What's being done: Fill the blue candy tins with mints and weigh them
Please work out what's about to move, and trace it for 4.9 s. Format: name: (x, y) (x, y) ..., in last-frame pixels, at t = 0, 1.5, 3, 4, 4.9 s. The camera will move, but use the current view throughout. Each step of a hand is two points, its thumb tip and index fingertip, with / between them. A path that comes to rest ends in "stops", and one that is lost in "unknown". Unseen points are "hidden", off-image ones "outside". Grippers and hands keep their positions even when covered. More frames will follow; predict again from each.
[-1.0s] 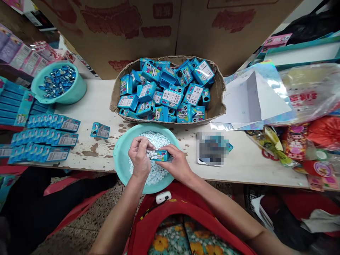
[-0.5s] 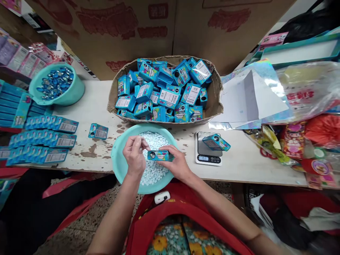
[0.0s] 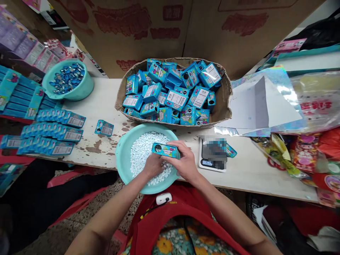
blue candy tin: (224, 148) (224, 148) (224, 148) (240, 144) (235, 147)
blue candy tin: (164, 150) (161, 155) (161, 160) (254, 174) (252, 176)
right hand: (164, 157)/(167, 146) (159, 162)/(161, 153) (160, 167)/(164, 155) (261, 177)/(266, 173) (258, 179)/(264, 174)

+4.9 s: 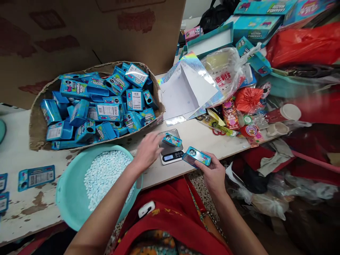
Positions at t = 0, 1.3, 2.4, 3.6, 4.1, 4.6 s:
blue candy tin: (172, 140) (35, 196) stops
blue candy tin: (197, 157) (171, 141) (122, 173) (171, 140) stops
blue candy tin: (108, 112) (108, 112) (108, 112) (103, 107) (120, 171) (115, 169)
left hand: (162, 149)/(166, 138) (74, 179)/(66, 178) (77, 167)/(87, 177) (108, 116)/(105, 106) (106, 186)/(97, 181) (112, 177)/(112, 179)
right hand: (196, 161)/(201, 153) (194, 147)/(196, 142) (117, 181)/(118, 170) (173, 151)/(180, 140) (114, 181)/(122, 167) (109, 179)/(117, 165)

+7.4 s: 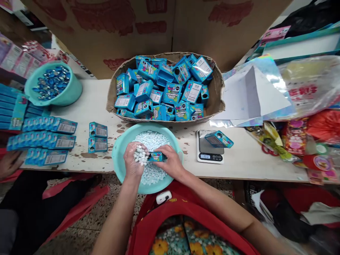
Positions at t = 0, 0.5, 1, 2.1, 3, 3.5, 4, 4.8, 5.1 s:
blue candy tin: (219, 140) (219, 140) (219, 140) (219, 140) (213, 134) (108, 131) stops
blue candy tin: (155, 157) (153, 159) (157, 158) (179, 161) (235, 158) (225, 142) (222, 142) stops
left hand: (134, 145)/(137, 147) (138, 141)/(141, 147) (141, 139)/(144, 145) (151, 147)/(149, 150) (214, 138)/(214, 130) (107, 134)/(97, 128) (148, 157)/(149, 156) (103, 132)/(102, 131) (103, 132)/(100, 131)
right hand: (153, 162)/(153, 152) (153, 162)/(152, 153) (157, 162)/(157, 152) (177, 169)/(180, 155) (232, 161)/(236, 154) (224, 150)/(235, 142) (231, 164)/(235, 159) (218, 165)/(221, 162) (220, 165)/(222, 162)

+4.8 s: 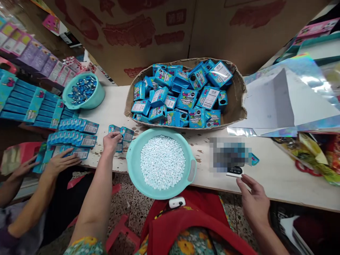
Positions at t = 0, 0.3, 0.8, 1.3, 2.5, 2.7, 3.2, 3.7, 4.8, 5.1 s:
blue candy tin: (245, 156) (245, 156) (245, 156) (189, 159) (238, 149) (239, 152) stops
blue candy tin: (159, 96) (159, 96) (159, 96) (159, 96) (158, 96) (159, 110) (181, 159) (183, 155) (172, 163) (172, 163)
left hand: (123, 134)/(121, 133) (122, 134)/(120, 133) (187, 165)/(186, 167) (156, 142)/(159, 151) (167, 113)/(166, 106) (166, 117)/(163, 112) (163, 163)/(153, 158) (168, 155)/(167, 156) (155, 143)/(157, 148) (158, 145)/(160, 149)
right hand: (239, 180)/(243, 176) (242, 180)/(244, 176) (248, 167)/(266, 161) (186, 165)/(190, 155) (239, 151)/(247, 146) (237, 157)/(261, 147) (180, 165)/(187, 155) (183, 160)/(188, 152) (170, 168)/(172, 159) (173, 168)/(174, 159)

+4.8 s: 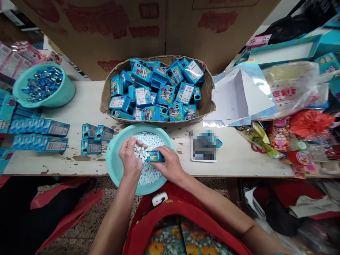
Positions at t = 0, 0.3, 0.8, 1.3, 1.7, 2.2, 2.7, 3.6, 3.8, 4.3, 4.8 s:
blue candy tin: (211, 141) (211, 141) (211, 141) (211, 141) (211, 141) (211, 141) (211, 141) (211, 141) (211, 141) (211, 141) (208, 131)
blue candy tin: (153, 156) (154, 156) (155, 157) (161, 144) (156, 148) (148, 156) (152, 156) (154, 159) (157, 159) (191, 167) (229, 159)
left hand: (134, 136)/(136, 142) (136, 138)/(139, 143) (142, 138)/(145, 142) (164, 153)/(163, 148) (147, 152)/(146, 153) (132, 141)/(130, 143) (137, 139)/(138, 141) (145, 142)/(144, 149) (143, 149)/(141, 150) (165, 136)/(164, 136) (206, 134)/(207, 128)
right hand: (151, 160)/(152, 152) (153, 160)/(154, 151) (152, 162)/(152, 152) (161, 149)/(166, 140) (156, 152)/(158, 144) (147, 161)/(147, 152) (151, 159)/(151, 151) (156, 164)/(156, 155) (156, 165)/(159, 154) (197, 176)/(196, 161) (231, 161)/(236, 155)

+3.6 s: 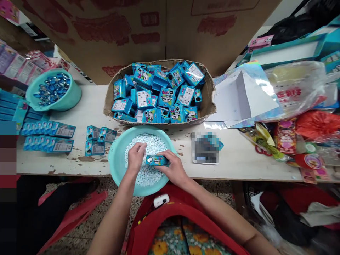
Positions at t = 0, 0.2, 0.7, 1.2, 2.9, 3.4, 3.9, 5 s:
blue candy tin: (212, 143) (212, 143) (212, 143) (210, 133) (151, 149) (114, 149) (84, 149) (84, 149)
blue candy tin: (156, 161) (158, 161) (190, 170) (230, 162) (215, 140) (215, 140) (215, 140) (159, 156)
left hand: (146, 144)/(146, 151) (144, 151)/(143, 152) (166, 138)/(165, 138) (208, 136)/(209, 130) (150, 157)/(151, 141) unknown
right hand: (157, 165)/(157, 157) (157, 166)/(159, 155) (197, 178)/(197, 163) (233, 164)/(239, 158) (155, 155)/(158, 146) (212, 152)/(219, 151) (220, 146)/(235, 142) (157, 160)/(159, 150)

